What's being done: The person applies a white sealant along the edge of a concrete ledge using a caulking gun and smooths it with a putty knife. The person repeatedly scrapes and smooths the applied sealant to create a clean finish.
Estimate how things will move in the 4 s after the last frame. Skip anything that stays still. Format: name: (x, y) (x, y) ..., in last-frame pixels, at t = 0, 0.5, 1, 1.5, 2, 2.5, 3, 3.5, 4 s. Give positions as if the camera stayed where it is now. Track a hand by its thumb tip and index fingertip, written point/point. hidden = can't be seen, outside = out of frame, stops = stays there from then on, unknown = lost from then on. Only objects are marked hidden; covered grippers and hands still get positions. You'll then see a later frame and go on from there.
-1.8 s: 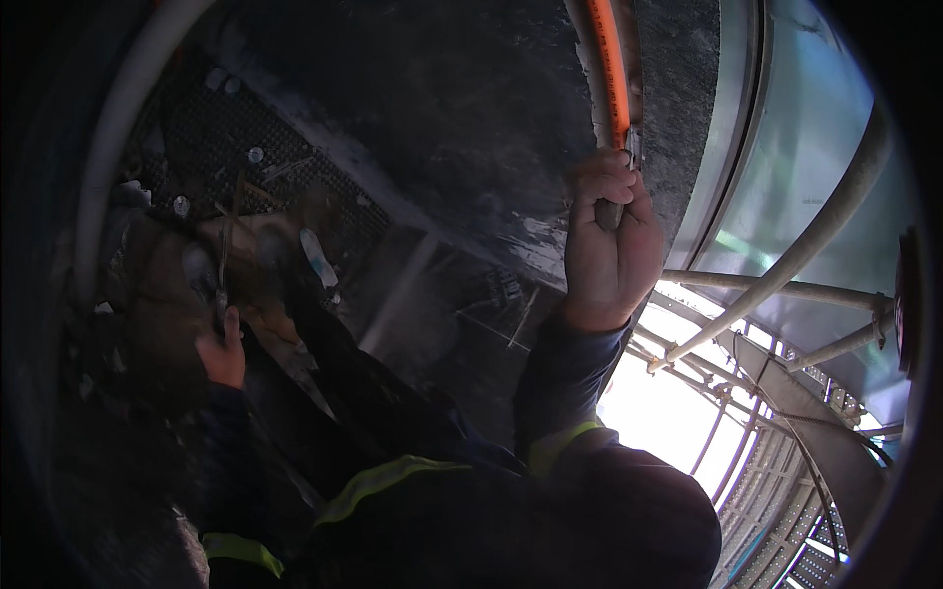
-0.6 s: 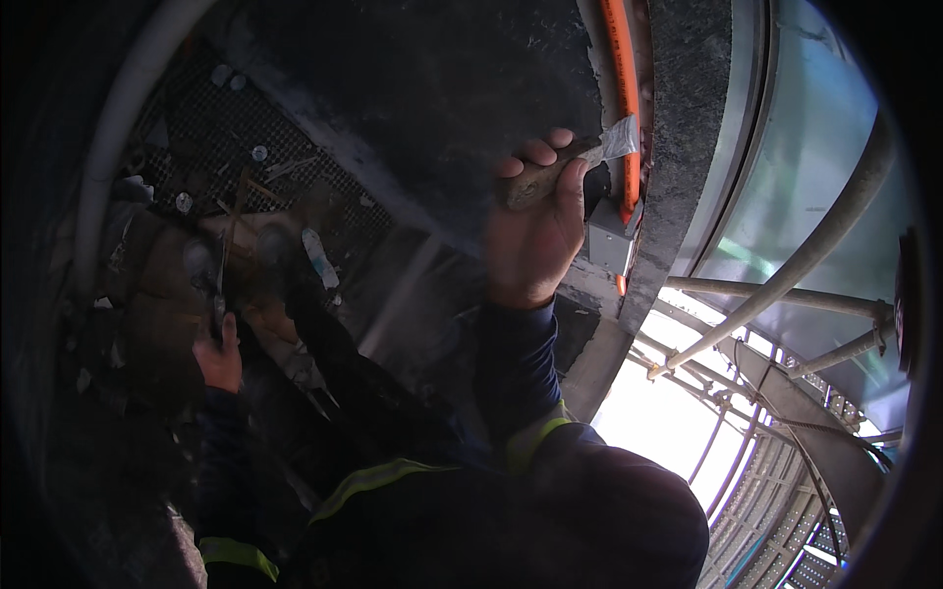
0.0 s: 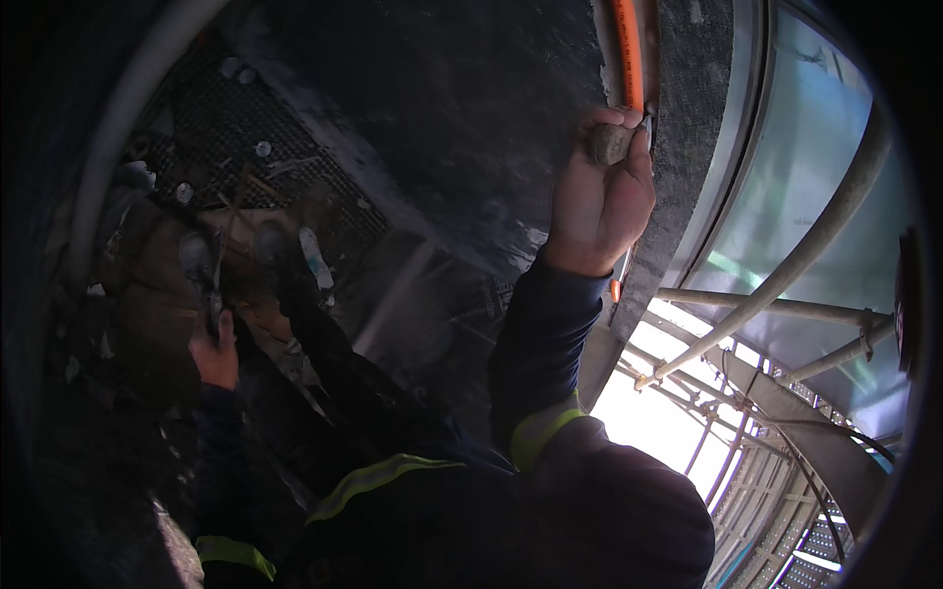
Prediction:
narrow putty knife with wooden handle: (620, 140) (589, 141) (604, 126) (608, 105) (581, 71) (604, 29) (570, 43) (507, 183) (596, 196)
wide triangular-blade scraper: (215, 289) (209, 296) (216, 283) (203, 293) (200, 285) (198, 290) (196, 291) (189, 278) (192, 306)
left hand: (225, 311)/(216, 302) (218, 316)/(211, 309) (225, 303)/(218, 297) (214, 314)/(209, 310) (211, 305)/(205, 299) (210, 310)/(204, 305) (207, 314)/(201, 312) (199, 308)/(194, 299) (199, 329)/(187, 320)
right hand: (652, 141)/(643, 115) (604, 141)/(594, 119) (635, 124)/(626, 92) (643, 103)/(622, 81) (608, 64)/(590, 38) (639, 25)/outside (577, 34)/(571, 16) (492, 183)/(483, 169) (607, 192)/(597, 179)

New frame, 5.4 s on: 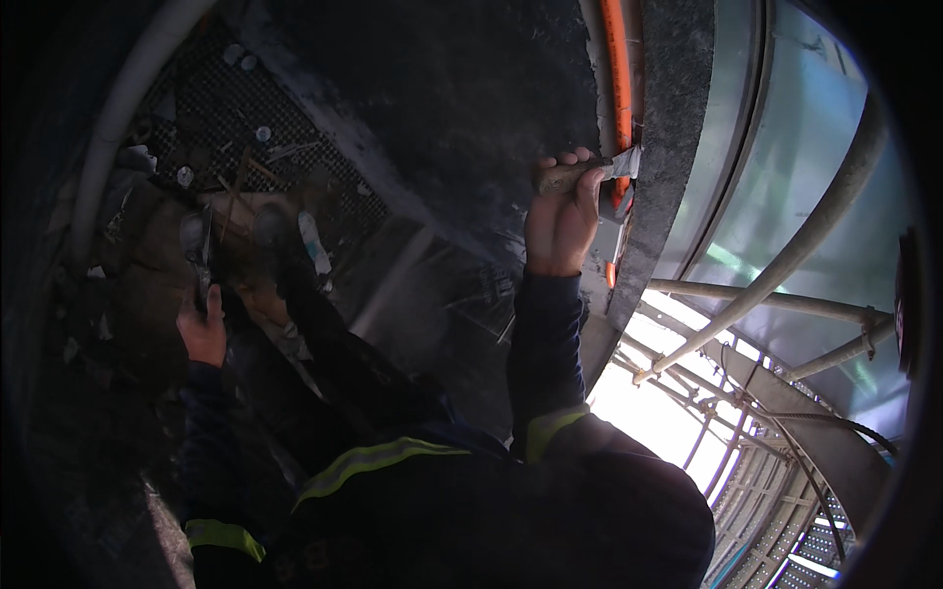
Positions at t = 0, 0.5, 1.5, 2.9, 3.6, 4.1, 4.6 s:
narrow putty knife with wooden handle: (591, 172) (545, 197) (621, 169) (636, 282) (623, 264) (650, 289) hidden
wide triangular-blade scraper: (203, 268) (192, 265) (234, 312) (385, 289) (402, 299) (380, 283) (369, 232)
left hand: (213, 284)/(207, 285) (201, 289)/(196, 287) (255, 342)/(233, 330) (389, 313)/(371, 305) (409, 316)/(391, 306) (385, 310)/(367, 301) (367, 260)/(354, 253)
right hand: (601, 171)/(590, 155) (539, 201)/(526, 183) (613, 198)/(620, 193) (634, 295)/(638, 280) (619, 278)/(625, 262) (650, 300)/(647, 290) (649, 288)/(644, 277)

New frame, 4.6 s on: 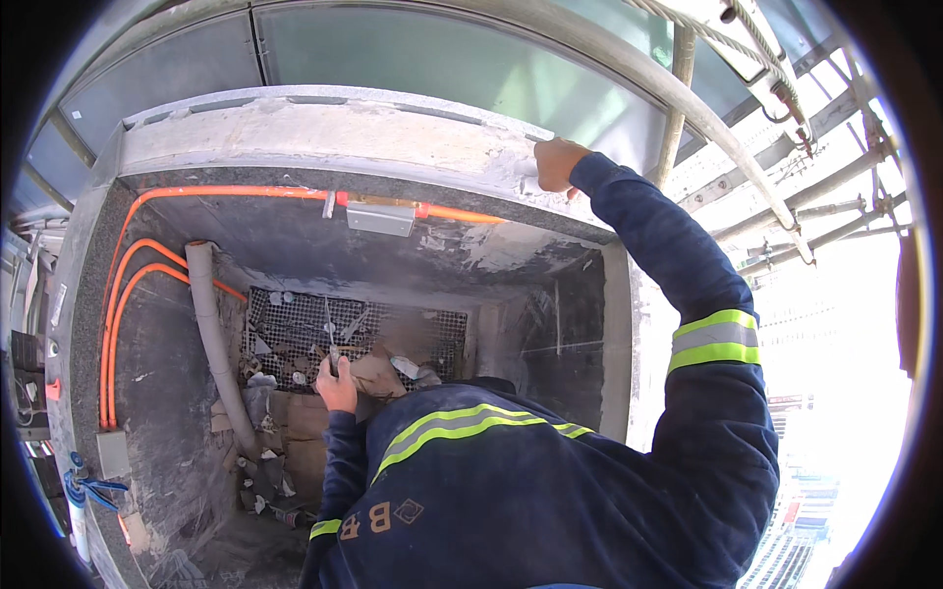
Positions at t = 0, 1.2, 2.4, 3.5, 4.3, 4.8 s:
narrow putty knife with wooden handle: hidden (547, 176) (606, 188) (338, 296) (271, 322) (273, 302)
wide triangular-blade scraper: (332, 342) (304, 360) (305, 356) (265, 320) (219, 362) (218, 354)
left hand: (340, 358)/(337, 359) (313, 371)/(310, 375) (324, 371)/(313, 365) (281, 352)/(280, 339) (241, 394)/(230, 381) (251, 387)/(212, 379)
right hand: (553, 176)/(550, 172) (573, 184)/(556, 170) (623, 195)/(609, 178) (348, 301)/(325, 275) (300, 322)/(315, 353) (301, 312)/(307, 330)

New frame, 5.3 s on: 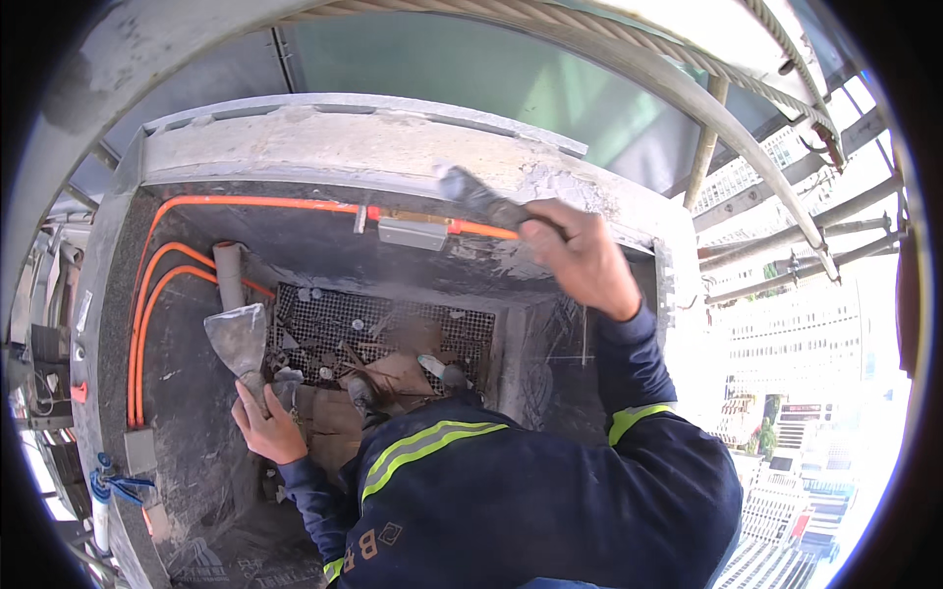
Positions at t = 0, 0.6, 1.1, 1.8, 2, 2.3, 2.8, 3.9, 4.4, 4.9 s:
narrow putty knife with wooden handle: (498, 209) (587, 212) (600, 190) (586, 184) (579, 182) (581, 179) (583, 190) (569, 171) stops
wide triangular-blade scraper: (246, 362) (287, 324) (260, 338) (305, 365) (307, 387) (308, 389) (317, 371) (319, 378) (328, 372) (332, 372)
left hand: (267, 385)/(239, 377) (294, 355)/(270, 339) (269, 364)/(248, 351) (322, 391)/(294, 382) (325, 411)/(296, 405) (329, 412)/(299, 407) (336, 398)/(306, 391) (338, 406)/(309, 399) (345, 401)/(316, 394) (349, 401)/(319, 393)
right hand: (531, 232)/(527, 225) (596, 204)/(602, 195) (616, 190)/(619, 186) (608, 187)/(592, 169) (600, 186)/(584, 170) (601, 182)/(586, 167) (601, 191)/(587, 176) (589, 169)/(571, 156) stops

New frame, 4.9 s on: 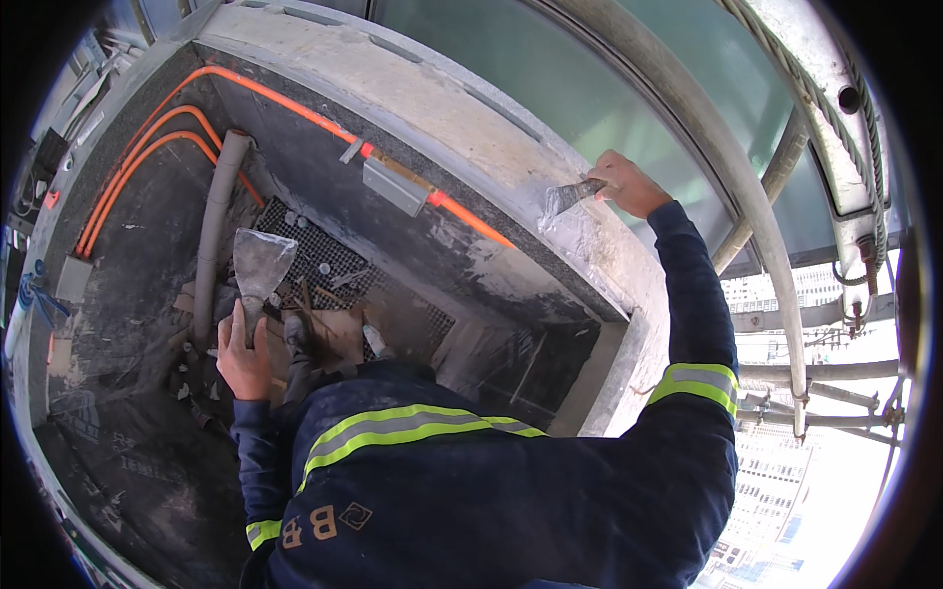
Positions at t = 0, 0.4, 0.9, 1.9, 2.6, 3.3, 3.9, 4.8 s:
narrow putty knife with wooden handle: (576, 193) (586, 203) (594, 222) (602, 249) (582, 228) (590, 196) (585, 220) (599, 240)
wide triangular-blade scraper: (256, 284) (259, 283) (280, 269) (286, 263) (280, 276) (278, 285) (276, 281) (284, 280)
left hand: (258, 321)/(235, 298) (261, 320)/(237, 298) (275, 302)/(256, 279) (282, 297)/(264, 272) (279, 309)/(260, 283) (278, 320)/(257, 296) (276, 317)/(255, 293) (282, 316)/(263, 291)
right hand: (599, 199)/(589, 181) (607, 204)/(605, 199) (607, 238)/(611, 232) (612, 270)/(613, 245) (598, 247)/(593, 223) (606, 210)/(595, 188) (605, 232)/(592, 210) (619, 251)/(609, 229)

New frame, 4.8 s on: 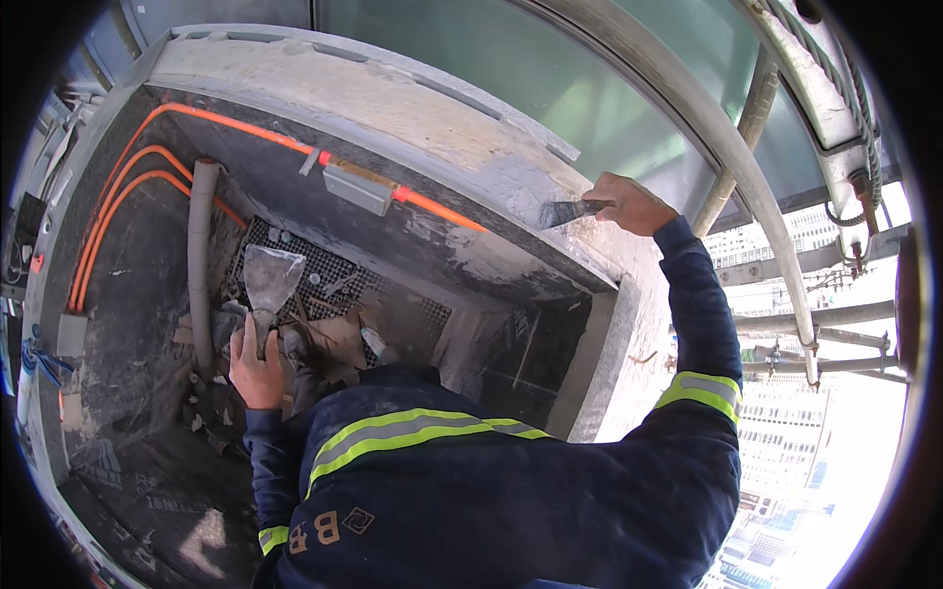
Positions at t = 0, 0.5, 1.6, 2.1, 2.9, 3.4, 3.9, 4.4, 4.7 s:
narrow putty knife with wooden handle: (578, 211) (551, 180) (592, 194) (558, 195) (602, 200) (583, 192) (562, 184) (540, 176) hidden
wide triangular-blade scraper: (267, 299) (275, 293) (271, 296) (269, 302) (287, 284) (274, 249) (210, 248) (196, 246) (183, 252)
left hand: (270, 334)/(248, 313) (276, 330)/(253, 309) (274, 331)/(252, 310) (273, 335)/(251, 315) (286, 317)/(266, 294) (265, 281)/(253, 257) (204, 274)/(194, 253) (189, 273)/(179, 252) (180, 279)/(171, 259)
right hand: (600, 219)/(587, 197) (573, 193)/(561, 172) (610, 208)/(597, 187) (582, 207)/(569, 185) (619, 203)/(620, 203) (563, 205)/(571, 209) (498, 183)/(513, 191) (549, 164)/(560, 170) (532, 196)/(541, 200)

